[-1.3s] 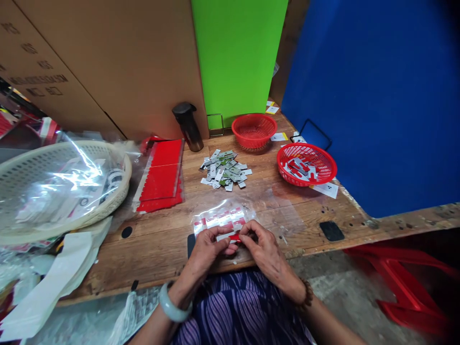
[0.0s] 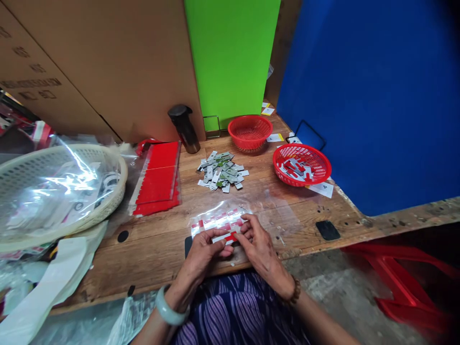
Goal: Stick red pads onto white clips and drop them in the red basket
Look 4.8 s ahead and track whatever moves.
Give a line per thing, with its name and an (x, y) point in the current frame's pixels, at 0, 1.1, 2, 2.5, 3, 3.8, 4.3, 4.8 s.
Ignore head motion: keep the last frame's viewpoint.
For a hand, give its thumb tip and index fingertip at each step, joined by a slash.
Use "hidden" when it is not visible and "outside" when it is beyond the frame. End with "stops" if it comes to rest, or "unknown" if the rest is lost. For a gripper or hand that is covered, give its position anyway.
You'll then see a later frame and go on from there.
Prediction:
white clip with red pad: (224, 238) (223, 241) (288, 178) hidden hidden hidden hidden hidden
white clip with black end: hidden hidden hidden hidden (238, 206) (229, 247) (218, 232) (217, 224)
left hand: (232, 241)/(227, 233) (230, 243)/(228, 237) (225, 234)/(223, 228) (224, 233)/(222, 230) (222, 227)/(221, 225) (232, 247)/(233, 253) (221, 235)/(221, 234) (222, 223)/(219, 221)
right hand: (241, 231)/(240, 221) (233, 242)/(233, 240) (285, 184)/(285, 187) (235, 187)/(237, 180) (245, 210)/(242, 198) (235, 239)/(230, 235) (243, 222)/(240, 217) (242, 221)/(239, 224)

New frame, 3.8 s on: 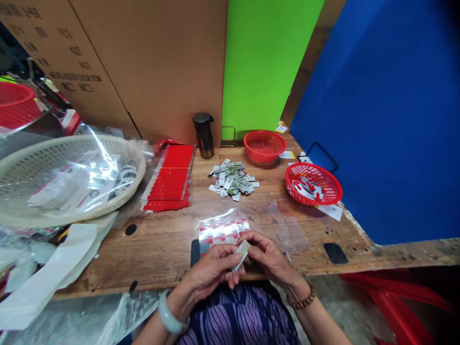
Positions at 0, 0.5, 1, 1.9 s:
white clip with black end: (241, 255) (229, 238) (227, 230) (227, 227)
left hand: (245, 255)/(244, 262) (233, 242)/(231, 241) (231, 231)/(228, 228) (231, 231)/(229, 226)
right hand: (248, 248)/(241, 243) (253, 233)/(250, 227) (251, 231)/(247, 234) (251, 237)/(249, 241)

